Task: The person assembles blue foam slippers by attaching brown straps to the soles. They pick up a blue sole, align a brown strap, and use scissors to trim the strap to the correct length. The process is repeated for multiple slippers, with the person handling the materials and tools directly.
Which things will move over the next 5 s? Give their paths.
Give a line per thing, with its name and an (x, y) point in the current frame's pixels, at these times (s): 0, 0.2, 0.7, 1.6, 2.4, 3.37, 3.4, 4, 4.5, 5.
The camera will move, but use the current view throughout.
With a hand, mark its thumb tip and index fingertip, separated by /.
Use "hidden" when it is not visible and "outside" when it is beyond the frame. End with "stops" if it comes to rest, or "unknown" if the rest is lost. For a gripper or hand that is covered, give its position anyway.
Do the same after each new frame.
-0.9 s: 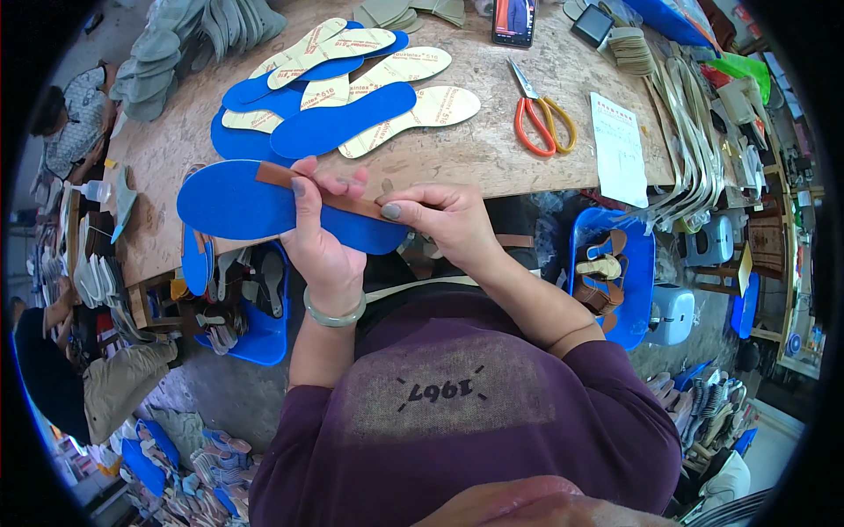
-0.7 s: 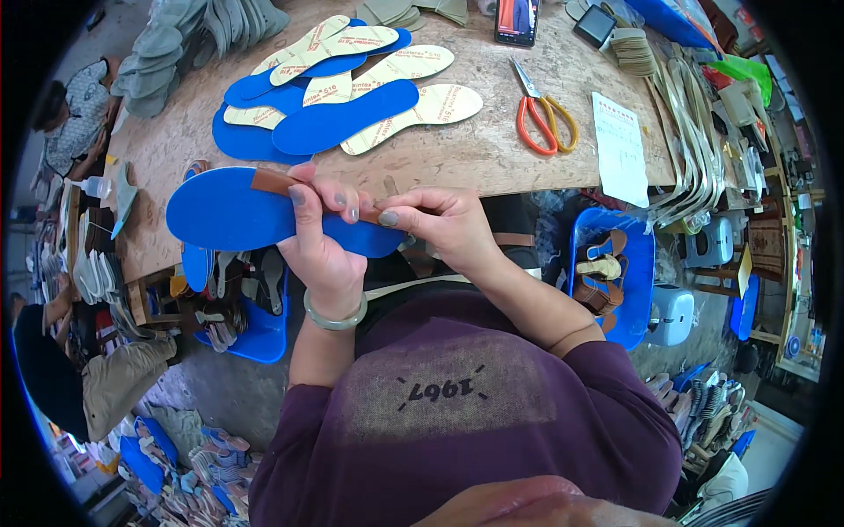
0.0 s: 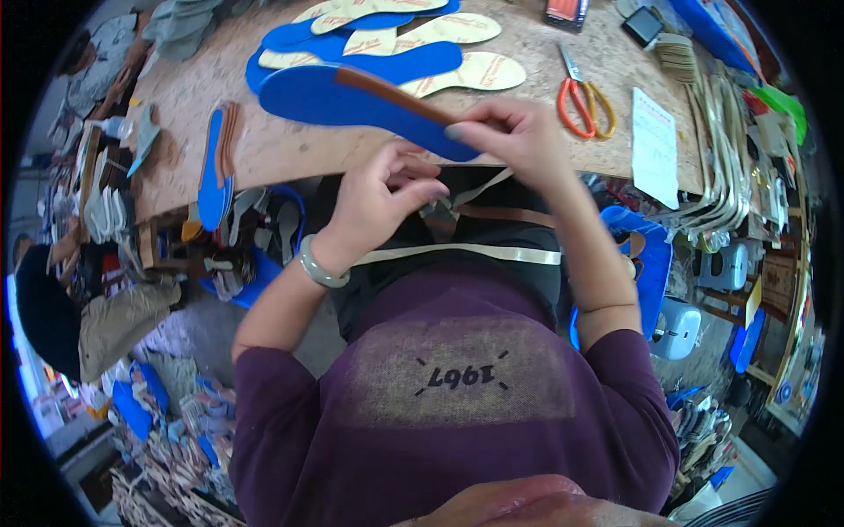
blue foam sole: (363, 108) (353, 66) (345, 195) (442, 170) (415, 154) (420, 164) (422, 166) (406, 157) (395, 112) (382, 109)
brown strap: (415, 105) (422, 66) (459, 116) (432, 81) (382, 78) (386, 85) (388, 86) (373, 80) (403, 83) (391, 93)
left hand: (426, 177)/(415, 156) (406, 169)/(395, 120) (434, 150)/(425, 147) (441, 104)/(461, 106) (386, 93)/(409, 97) (409, 104)/(409, 93) (415, 105)/(406, 90) (405, 99)/(390, 74) (416, 118)/(425, 102) (394, 116)/(401, 93)
right hand: (455, 133)/(454, 128) (465, 103)/(475, 99) (470, 95)/(455, 82) (477, 91)/(471, 77) (429, 133)/(422, 132) (421, 141)/(414, 142) (420, 141)/(414, 141) (423, 154)/(419, 147) (429, 105)/(418, 111) (438, 124)/(430, 119)

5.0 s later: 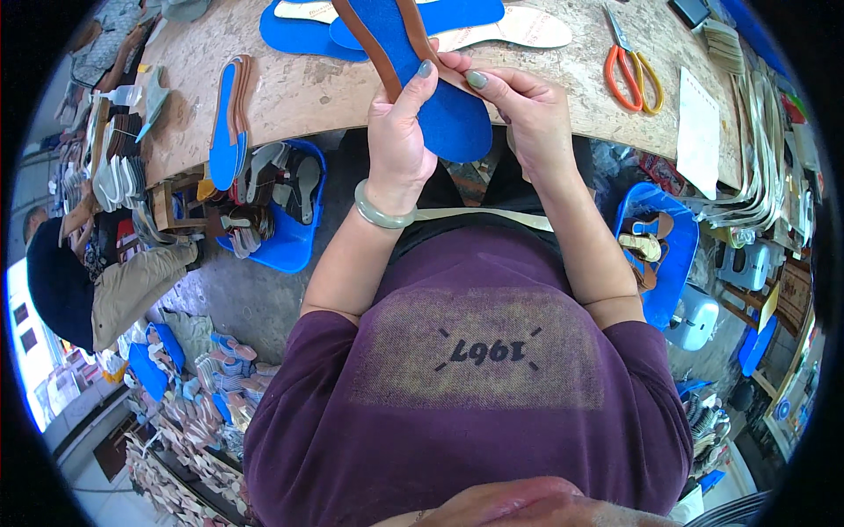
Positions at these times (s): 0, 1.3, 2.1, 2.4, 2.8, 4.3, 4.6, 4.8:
blue foam sole: (411, 59) (446, 78) (459, 78) (480, 91) (477, 96) (472, 89) (480, 80) (487, 83)
brown strap: (422, 42) (464, 62) (473, 62) (493, 75) (494, 77) (481, 50) (491, 50) (496, 49)
orange and yellow scissors: (626, 61) (626, 61) (638, 138) (569, 127) (555, 114) (581, 185) (602, 66) (603, 62)
left hand: (426, 66)/(433, 43) (474, 86)/(485, 81) (481, 93)/(496, 89) (498, 110)/(511, 104) (500, 115)/(512, 111) (494, 105)/(507, 97) (485, 79)/(514, 82) (472, 68)/(515, 74)
right hand: (476, 78)/(466, 72) (578, 64)/(587, 37) (628, 166)/(619, 100) (548, 145)/(575, 97) (532, 131)/(559, 82) (566, 209)/(578, 170) (589, 93)/(595, 78) (522, 95)/(501, 111)

